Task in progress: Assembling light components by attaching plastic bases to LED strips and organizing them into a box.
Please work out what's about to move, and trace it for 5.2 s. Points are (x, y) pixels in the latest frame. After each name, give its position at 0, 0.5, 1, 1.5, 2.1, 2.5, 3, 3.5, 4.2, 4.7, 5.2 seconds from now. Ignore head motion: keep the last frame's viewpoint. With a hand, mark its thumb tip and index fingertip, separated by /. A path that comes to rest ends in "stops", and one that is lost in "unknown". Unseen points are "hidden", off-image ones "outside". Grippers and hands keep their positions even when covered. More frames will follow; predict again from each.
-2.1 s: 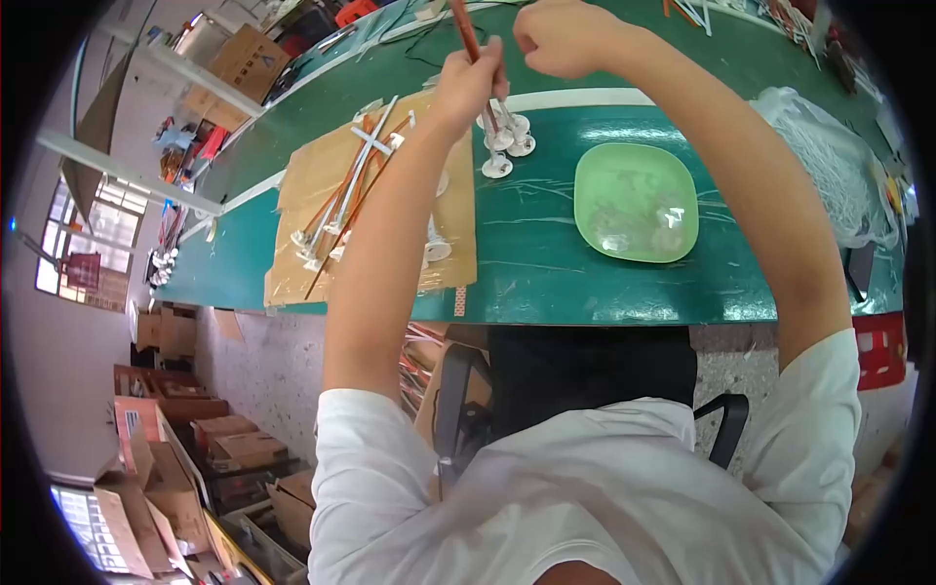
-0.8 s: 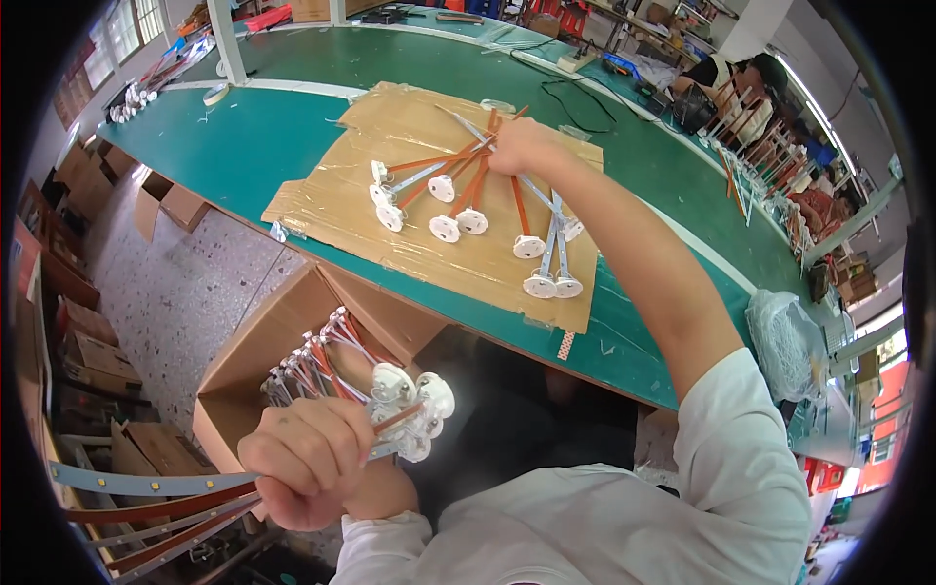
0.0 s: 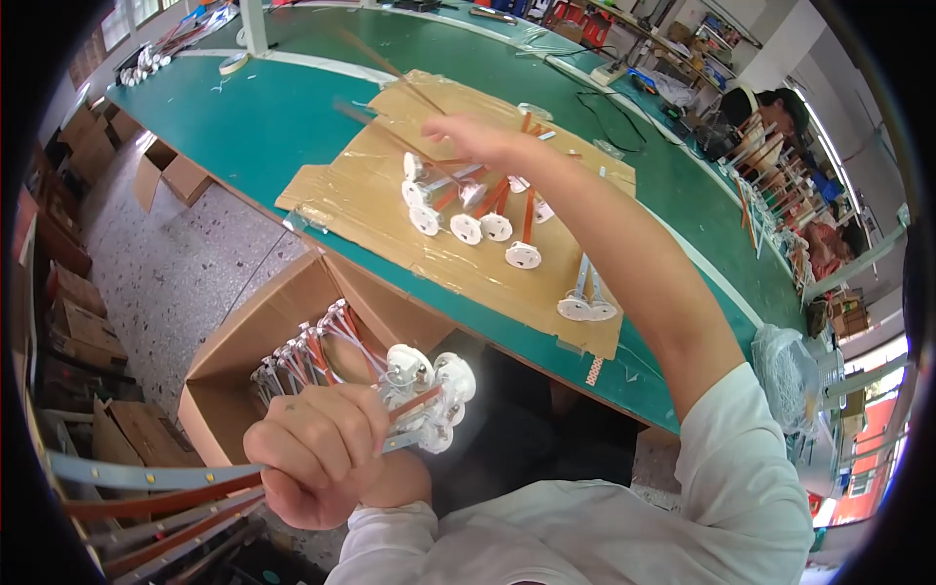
large bundle of LED strips with white bases: (278, 471) (292, 455) (315, 444) (326, 422) (325, 425) (375, 382) (684, 176) (671, 183) (686, 208) (701, 177) (717, 202)
handful of LED strips with white bases: (486, 164) (468, 120) (605, 149) (505, 168) (520, 147) (663, 101) (776, 240) (758, 260) hidden hidden hidden
left hand: (265, 490)/(320, 482) (271, 481)/(333, 467) (284, 464)/(338, 446) (330, 442)/(370, 427) (339, 425)/(374, 417) (380, 334)/(408, 380) (727, 165)/(701, 161) (720, 186)/(700, 176) (730, 171)/(723, 165) (748, 135)/(737, 126) (810, 173)/(801, 123)
right hand: (430, 125)/(445, 136) (464, 133)/(476, 137) (569, 135)/(566, 139) (463, 159)/(479, 170) (476, 139)/(489, 137) (588, 41)/(595, 36) (708, 149)/(717, 118) (673, 210)/(663, 186) (702, 246)/(695, 232) (767, 210)/(763, 168) (684, 157)/(697, 142)

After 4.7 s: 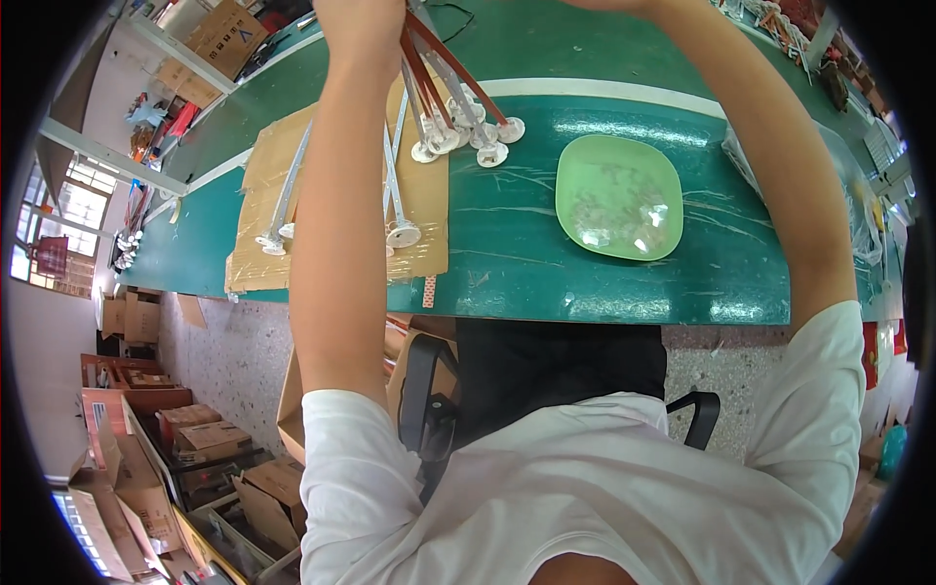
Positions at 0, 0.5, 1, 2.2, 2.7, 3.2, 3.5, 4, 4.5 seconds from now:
large bundle of LED strips with white bases: (412, 44) (423, 56) (422, 80) (698, 398) (692, 398) (683, 395) (690, 393) (694, 408) (659, 381)
left hand: outside outside (426, 62)/(391, 36) (660, 462)/(670, 461) (671, 427)/(664, 447) (675, 429)/(666, 441) (672, 424)/(677, 414) (680, 425)/(680, 434) (655, 395)/(667, 399)
right hand: outside (366, 58)/(384, 23) (361, 29)/(375, 35) (669, 417)/(676, 418) (669, 404)/(672, 412) (682, 378)/(677, 404) (684, 382)/(677, 400) (670, 415)/(670, 399) (831, 206)/(834, 199)

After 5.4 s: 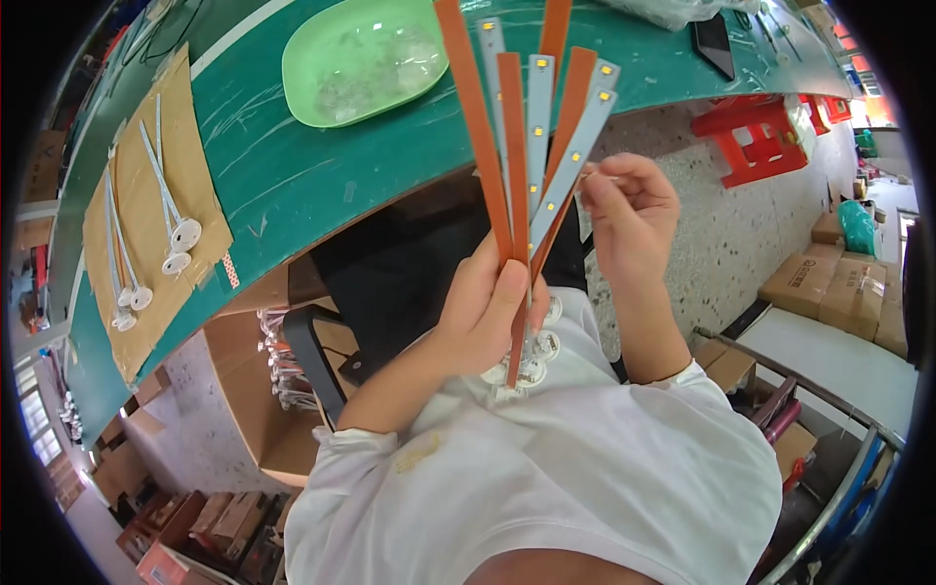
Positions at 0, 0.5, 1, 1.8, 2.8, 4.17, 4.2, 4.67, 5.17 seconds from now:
large bundle of LED strips with white bases: (522, 234) (524, 243) (521, 253) (495, 254) (472, 233) (480, 234) (481, 234) (488, 251) (500, 261)
white twist tie: (597, 175) (501, 253) (501, 272) (512, 265) (489, 248) (501, 255) (501, 256) (509, 272) (507, 274)
left hand: (523, 258)/(551, 233) (533, 260)/(557, 241) (541, 285)/(542, 258) (485, 250)/(526, 239) (458, 233)/(508, 254) (500, 243)/(495, 248) (499, 244)/(496, 249) (501, 261)/(500, 257) (516, 271)/(515, 265)
right hand: (603, 180)/(609, 157) (576, 264)/(580, 252) (558, 298)/(538, 269) (537, 263)/(539, 254) (552, 257)/(570, 248) (509, 258)/(518, 241) (510, 261)/(518, 246) (528, 268)/(531, 244) (529, 280)/(514, 278)

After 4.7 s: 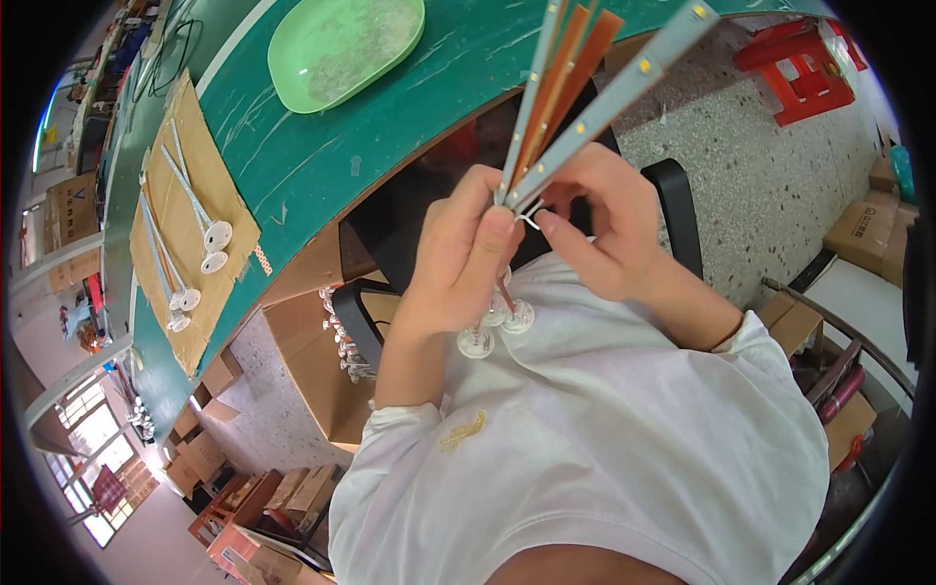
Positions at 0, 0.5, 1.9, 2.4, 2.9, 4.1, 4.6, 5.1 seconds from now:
large bundle of LED strips with white bases: (510, 197) (527, 206) (260, 487) (380, 388) (403, 375) (383, 390) (383, 390) hidden
small pile of LED strips with white bases: (173, 219) (173, 219) (173, 219) (173, 219) (173, 219) (173, 219) (173, 219) (174, 241)
left hand: (508, 204)/(520, 202) (533, 214)/(538, 209) (211, 489)/(220, 482) (380, 388)/(379, 384) (412, 384)/(416, 382) (262, 471)/(261, 472) (189, 383)/(186, 383) (186, 262)/(188, 281)
right hand: (549, 210)/(546, 182) (552, 224)/(536, 222) (214, 311)/(208, 303) (237, 256)/(230, 245) (236, 329)/(224, 293) (251, 295)/(236, 290) (198, 284)/(193, 281) (209, 135)/(212, 124)

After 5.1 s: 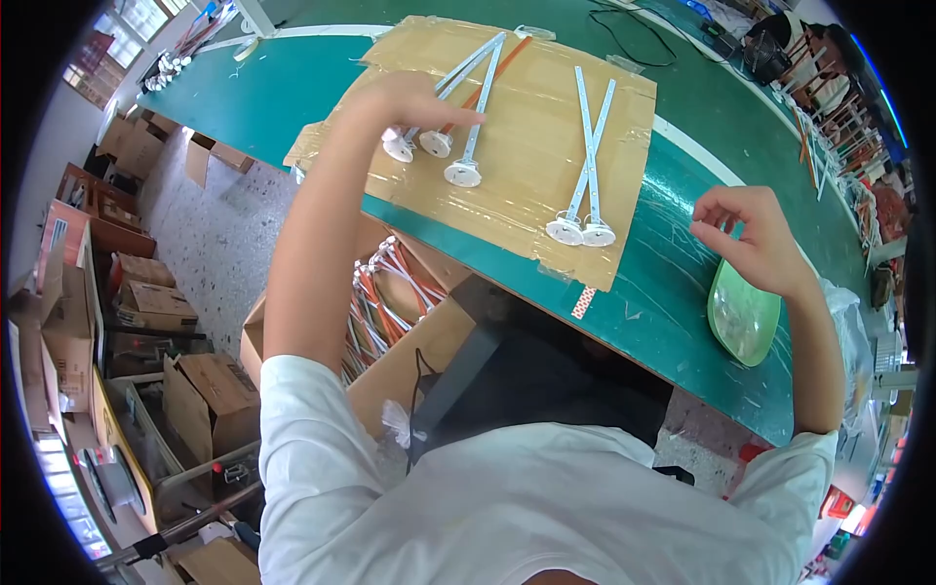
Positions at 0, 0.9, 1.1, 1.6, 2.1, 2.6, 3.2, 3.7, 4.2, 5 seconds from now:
bunch of six LED strips with white bases: hidden (816, 154) (816, 154) (816, 154) (816, 154) (816, 154) (816, 154) (810, 145) (810, 141) (837, 169)
left hand: (470, 127)/(427, 123) (492, 141)/(481, 66) (481, 135)/(479, 62) (693, 154)/(674, 148) (684, 144)/(658, 146) (679, 141)/(653, 146) (687, 163)/(667, 163) (683, 160)/(666, 160) (684, 160)/(669, 162) (693, 177)/(671, 163)
right hand: (704, 228)/(708, 225) (814, 343)/(817, 337) (816, 334)/(818, 329) (784, 278)/(787, 279) (779, 281)/(782, 283) (786, 275)/(788, 281) (814, 153)/(820, 166) (795, 144)/(818, 173) (803, 161)/(808, 167) (853, 185)/(851, 183)

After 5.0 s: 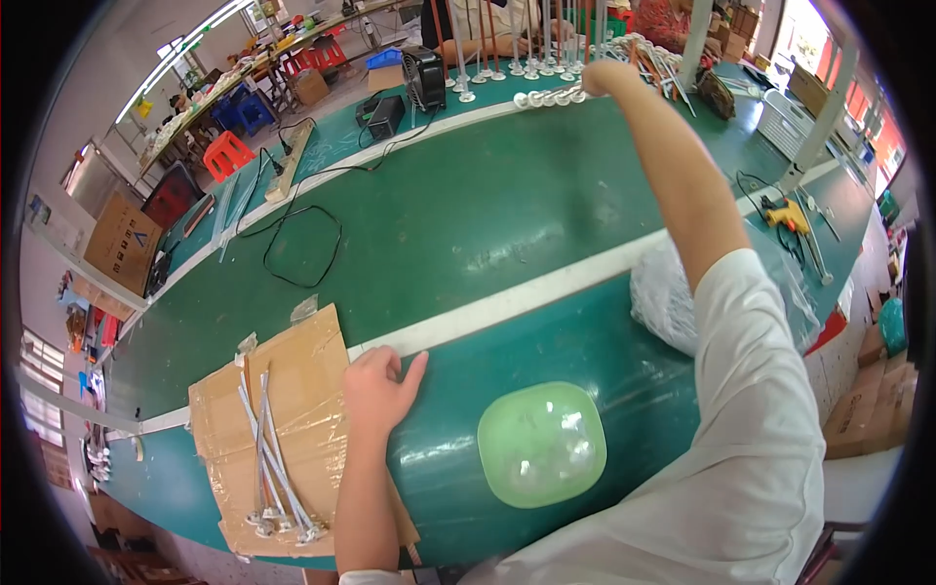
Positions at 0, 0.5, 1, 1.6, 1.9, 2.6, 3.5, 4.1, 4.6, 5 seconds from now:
bunch of six LED strips with white bases: (573, 94) (628, 137) (681, 242) (704, 497) (698, 527) (703, 510) (687, 523) (693, 535) (694, 520) (667, 467)
left hand: (426, 358)/(398, 374) (574, 210)/(516, 140) (634, 179)/(631, 193) (815, 313)/(790, 313) unknown
right hand: (602, 83)/(600, 81) (666, 114)/(711, 88) (757, 343)/(772, 303) (711, 437)/(758, 423) (727, 454)/(775, 451) (730, 432)/(788, 435) (662, 454)/(693, 487) (678, 474)/(700, 483) (684, 462)/(714, 451) (680, 447)/(732, 452)

